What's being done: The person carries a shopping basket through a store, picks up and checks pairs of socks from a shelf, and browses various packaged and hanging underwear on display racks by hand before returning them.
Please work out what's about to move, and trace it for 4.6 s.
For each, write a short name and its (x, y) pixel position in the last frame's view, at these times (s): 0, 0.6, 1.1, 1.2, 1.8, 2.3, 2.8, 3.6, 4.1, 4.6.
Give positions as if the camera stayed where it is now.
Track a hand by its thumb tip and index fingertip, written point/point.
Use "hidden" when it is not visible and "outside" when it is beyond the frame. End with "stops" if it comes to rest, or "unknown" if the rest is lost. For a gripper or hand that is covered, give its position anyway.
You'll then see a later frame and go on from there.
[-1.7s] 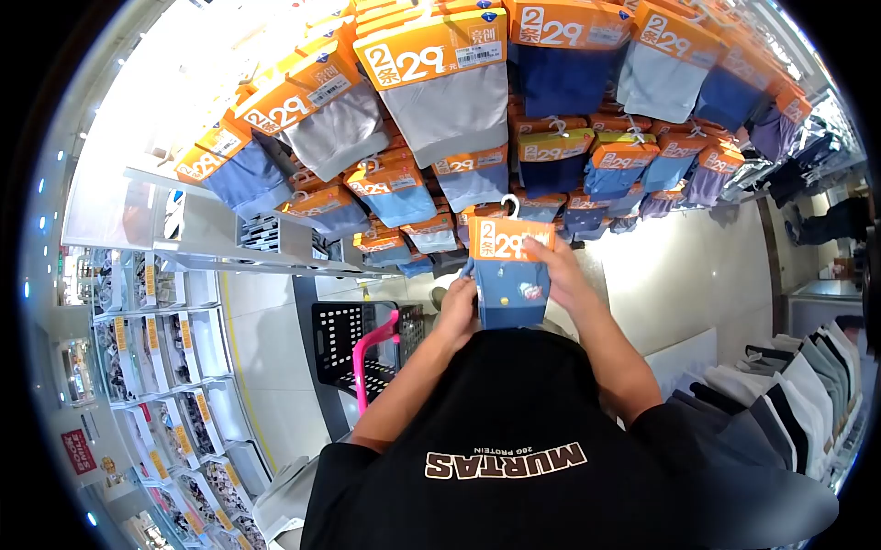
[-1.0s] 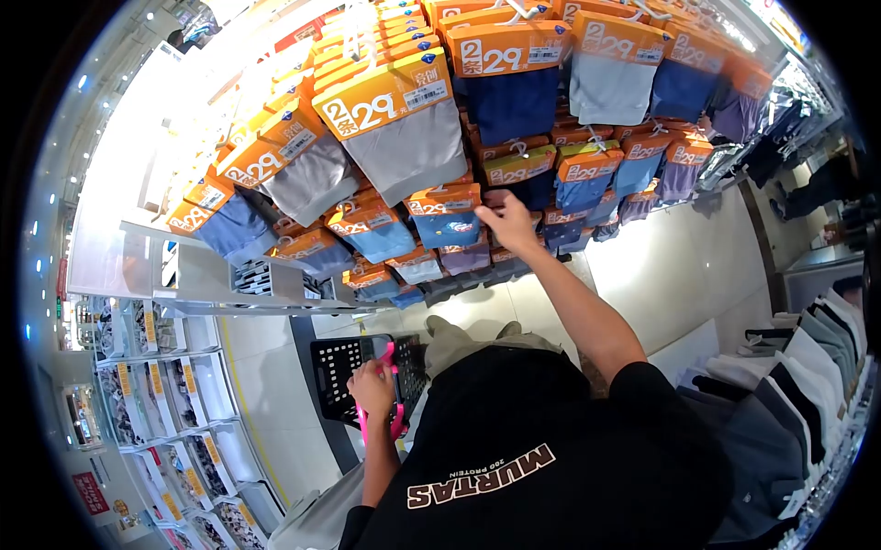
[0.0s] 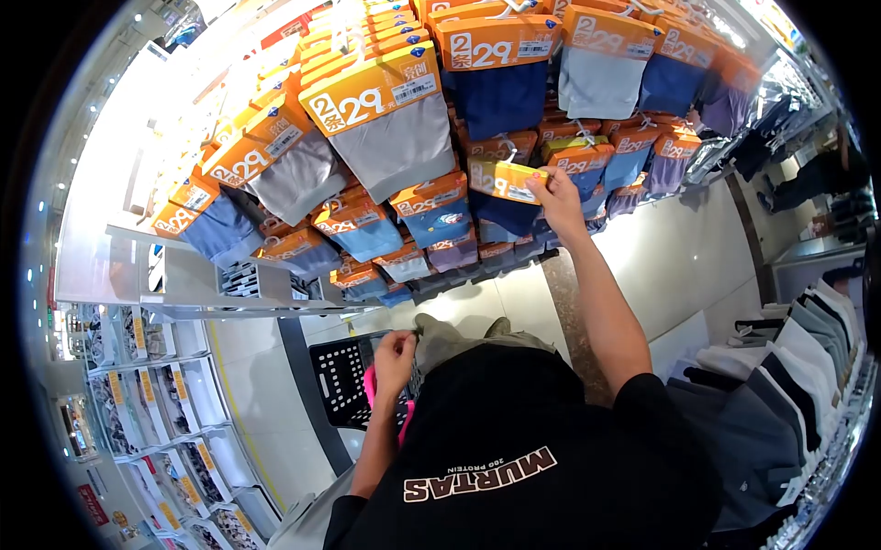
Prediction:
black shopping basket with pink handle: (352, 379) (352, 379) (352, 379) (352, 379) (352, 379) (352, 379) (352, 379) (366, 382) (377, 374) (386, 368)
navy underwear pack with yellow-edged card: (505, 197) (509, 297) (482, 298) (480, 298) (483, 303) (493, 306) (487, 295) (511, 196) (504, 183) (504, 183)
left hand: (411, 337)/(410, 335) (492, 308)/(497, 299) (472, 290)/(478, 288) (470, 291)/(475, 289) (466, 293)/(473, 292) (463, 297)/(472, 297) (462, 297)/(470, 295) (388, 364)/(382, 358) (387, 362)/(384, 361) (391, 356)/(388, 355)
right hand: (530, 178)/(532, 174) (539, 253)/(525, 252) (489, 318)/(489, 278) (486, 313)/(486, 281) (492, 327)/(492, 285) (515, 285)/(508, 281) (524, 268)/(518, 265) (523, 176)/(526, 166) (515, 234)/(525, 225) (557, 374)/(561, 382)

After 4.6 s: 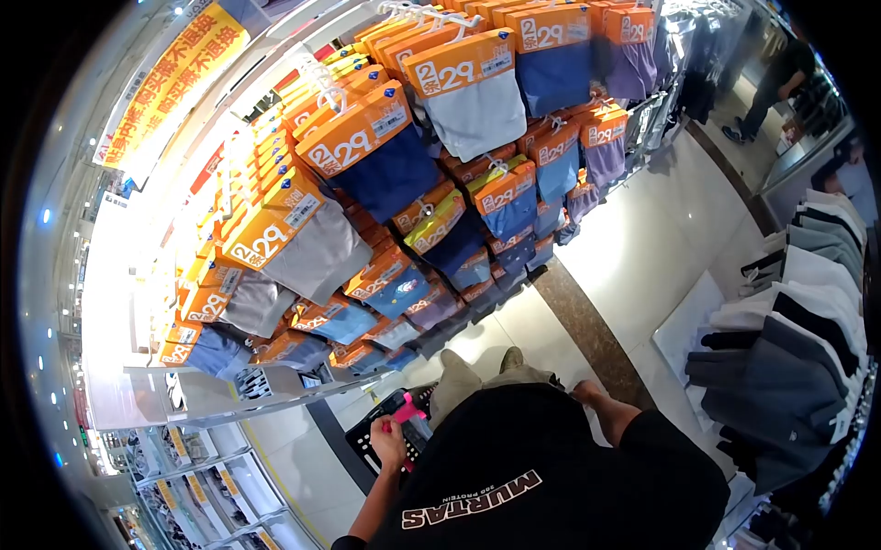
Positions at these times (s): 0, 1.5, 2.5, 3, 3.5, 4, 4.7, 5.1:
black shopping basket with pink handle: (385, 434) (411, 386) (467, 379) (455, 385) stops
blue patterned underwear pack: (508, 199) (506, 197) (517, 206) (521, 212) (531, 246) (509, 256) (506, 259) (523, 258)
left hand: (394, 421)/(392, 420) (449, 381)/(445, 380) (501, 346)/(498, 347) (508, 339)/(499, 340) (526, 258)/(527, 254) (505, 257)/(509, 259) (502, 268)/(509, 265) (493, 272)/(499, 269)
right hand: (567, 391)/(574, 397) (501, 183)/(525, 162) (524, 190)/(519, 183) (527, 187)/(520, 184) (531, 206)/(520, 213) (531, 258)/(519, 236) (533, 282)/(520, 253) (540, 225)/(529, 232)

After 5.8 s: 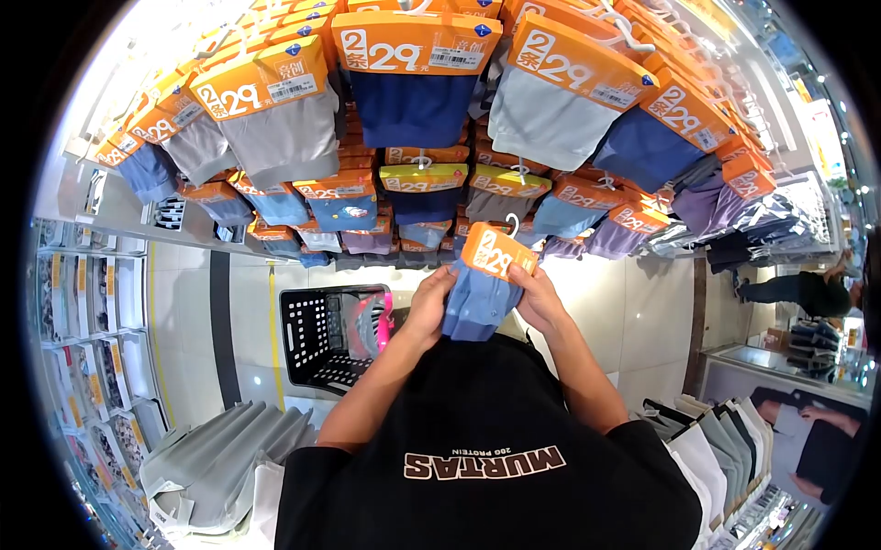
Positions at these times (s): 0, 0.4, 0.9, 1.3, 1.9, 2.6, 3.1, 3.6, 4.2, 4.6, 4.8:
blue patterned underwear pack: (486, 282) (517, 223) (507, 215) (511, 207) stops
slate blue underwear pack: (663, 137) (663, 137) (663, 137) (663, 137) (661, 134) (643, 230) (520, 274) (493, 269) (471, 268) (483, 275) (495, 287)
left hand: (449, 269)/(463, 267) (469, 270)/(478, 272) outside outside/(611, 546) outside (543, 267)/(542, 239) (510, 267)/(515, 261) (484, 264)/(487, 261) (449, 253)/(456, 247) (443, 257)/(454, 252) (450, 263)/(466, 258)
right hand: (512, 262)/(506, 249) (528, 214)/(531, 203) (535, 219)/(544, 210) (660, 188)/(677, 176) (695, 140)/(710, 135) (693, 223)/(689, 194) (550, 241)/(544, 226) (496, 281)/(505, 253) (506, 281)/(507, 263) (518, 267)/(511, 262) (540, 252)/(524, 255)

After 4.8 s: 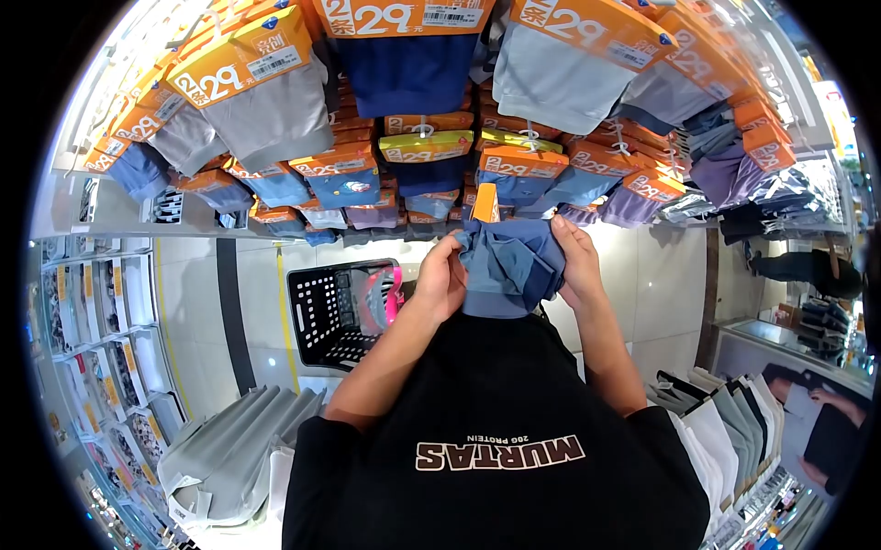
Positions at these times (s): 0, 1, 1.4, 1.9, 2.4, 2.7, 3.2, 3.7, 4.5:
slate blue underwear pack: (507, 258) (511, 280) (691, 156) (678, 91) (683, 105) stops
light blue underwear pack: (591, 176) (591, 176) (591, 176) (591, 176) (591, 176) (595, 184) (609, 216) (540, 255) (538, 268)
left hand: (458, 234)/(475, 229) (486, 252)/(510, 239) (425, 264)/(435, 268) (423, 297)/(420, 295) (448, 279)/(445, 273) (477, 277)/(475, 270) (490, 264)/(489, 251) (540, 257)/(538, 254) (540, 272)/(552, 256)
right hand: (554, 221)/(536, 224) (550, 240)/(537, 221) (727, 168)/(722, 153) (698, 113)/(700, 106) (617, 174)/(642, 158) (609, 185)/(624, 180) (648, 214)/(640, 203) (561, 224)/(532, 220) (533, 256)/(508, 254)

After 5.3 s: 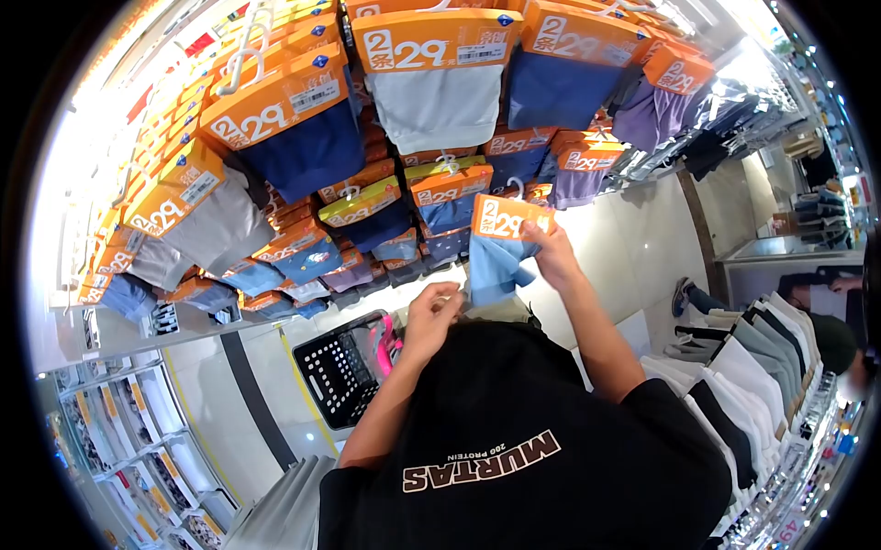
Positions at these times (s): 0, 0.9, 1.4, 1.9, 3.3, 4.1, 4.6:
black shopping basket with pink handle: (344, 367) (365, 364) (441, 333) (494, 316) (570, 295) stops
light blue underwear pack: (504, 247) (517, 180) stops
purple underwear pack: (582, 176) (582, 176) (582, 176) (594, 174) (637, 253) (639, 254) (617, 232)
left hand: (458, 297)/(457, 291) (413, 337)/(410, 336) (464, 321)/(459, 321) (509, 310)/(501, 309) (653, 245)/(649, 250) (637, 247)/(634, 257) (588, 265)/(585, 255)
right hand: (527, 221)/(523, 212) (535, 168)/(538, 158) (607, 177)/(610, 167) (606, 165)/(611, 156) (626, 225)/(610, 234) (642, 245)/(629, 231) (636, 204)/(619, 201)

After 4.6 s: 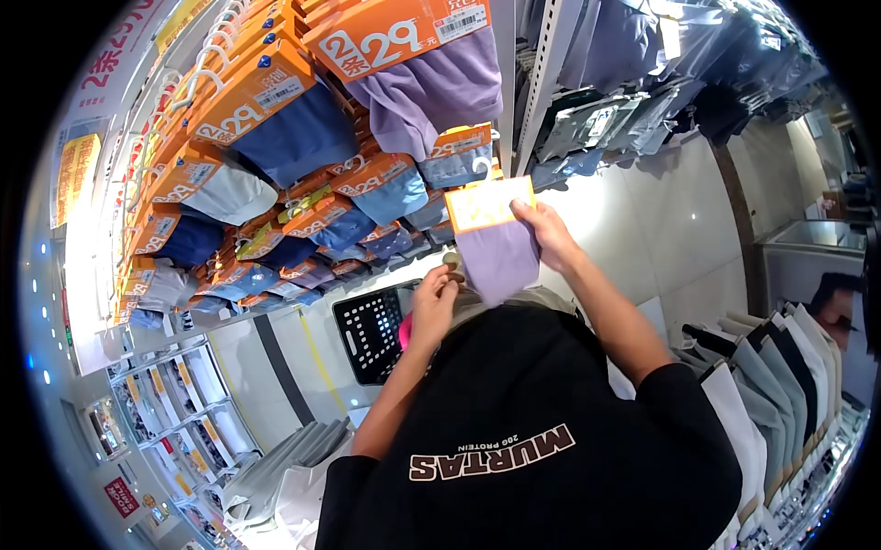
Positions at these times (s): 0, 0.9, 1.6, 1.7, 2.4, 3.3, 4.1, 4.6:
black shopping basket with pink handle: (374, 331) (395, 328) (436, 298) (441, 293) (488, 269) (597, 249) (728, 159) (728, 159)
purple underwear pack: (496, 239) (469, 164) stops
lavender underwear on white hanger: hidden (626, 38) (626, 38) (626, 38) (626, 38) (654, 41) (664, 129) (680, 122)
left hand: (453, 282)/(456, 268) (434, 310)/(430, 309) (472, 299)/(467, 297) (477, 297)/(472, 294) (534, 254)/(530, 250) (606, 191)/(593, 189) (704, 117)/(700, 108) (750, 138)/(748, 138)
right hand: (513, 202)/(499, 198) (511, 196)/(514, 197) (591, 298)/(593, 304) (593, 289)/(595, 293) (721, 69)/(722, 63) (733, 10)/(730, 3) (728, 74)/(724, 77) (725, 73)/(723, 85)

